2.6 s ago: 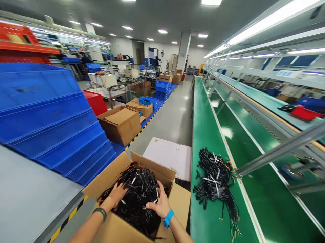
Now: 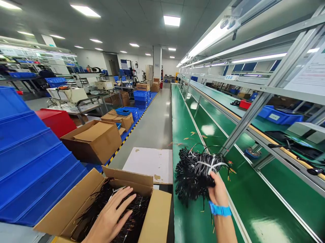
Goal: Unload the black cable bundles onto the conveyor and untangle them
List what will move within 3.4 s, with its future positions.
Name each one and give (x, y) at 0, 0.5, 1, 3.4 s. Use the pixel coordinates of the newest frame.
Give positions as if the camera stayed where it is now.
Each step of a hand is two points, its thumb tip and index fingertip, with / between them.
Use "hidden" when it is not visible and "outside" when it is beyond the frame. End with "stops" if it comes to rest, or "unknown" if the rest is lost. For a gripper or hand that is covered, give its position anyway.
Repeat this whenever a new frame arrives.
tied black cable bundle: (201, 170) (195, 168) (191, 166) (189, 166)
tied black cable bundle: (116, 196) (116, 196) (116, 196) (119, 209)

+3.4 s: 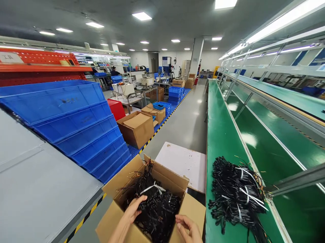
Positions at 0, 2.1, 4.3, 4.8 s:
tied black cable bundle: (151, 194) (243, 189) stops
left hand: (146, 196)/(144, 199) (139, 215)/(146, 199) (151, 206)/(157, 199) (144, 188)/(154, 181)
right hand: (178, 223)/(174, 219) outside unknown

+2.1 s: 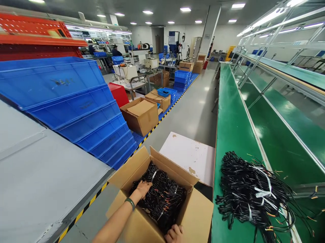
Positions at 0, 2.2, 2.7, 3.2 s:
tied black cable bundle: (167, 208) hidden hidden (259, 239)
left hand: (145, 202)/(151, 188) (158, 197)/(163, 190) (150, 177)/(159, 171) (155, 185)/(154, 170)

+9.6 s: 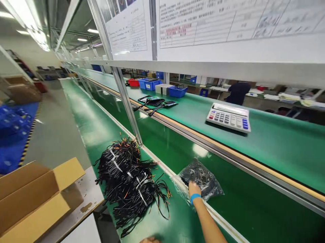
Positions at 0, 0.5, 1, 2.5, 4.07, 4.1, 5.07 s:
tied black cable bundle: (141, 196) (141, 192) (146, 224) (143, 229) (144, 230) (145, 228) outside
small black plastic part: hidden (195, 205) hidden outside outside outside hidden

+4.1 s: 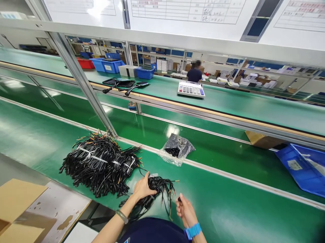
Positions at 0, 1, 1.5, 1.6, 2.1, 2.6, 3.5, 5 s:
tied black cable bundle: (147, 192) (188, 197) (178, 196) (177, 199) (193, 205) (200, 213) stops
small black plastic part: (179, 199) hidden hidden hidden (161, 182) (164, 182) (175, 193) (174, 192)
left hand: (155, 191)/(149, 171) (168, 217)/(168, 214) (178, 192)/(177, 197) unknown
right hand: (180, 193)/(177, 201) (174, 201)/(177, 191) (181, 212)/(182, 183) (182, 217)/(183, 183) (184, 206)/(185, 189) (177, 192)/(175, 191) (179, 198)/(178, 198) (178, 196)/(176, 198)

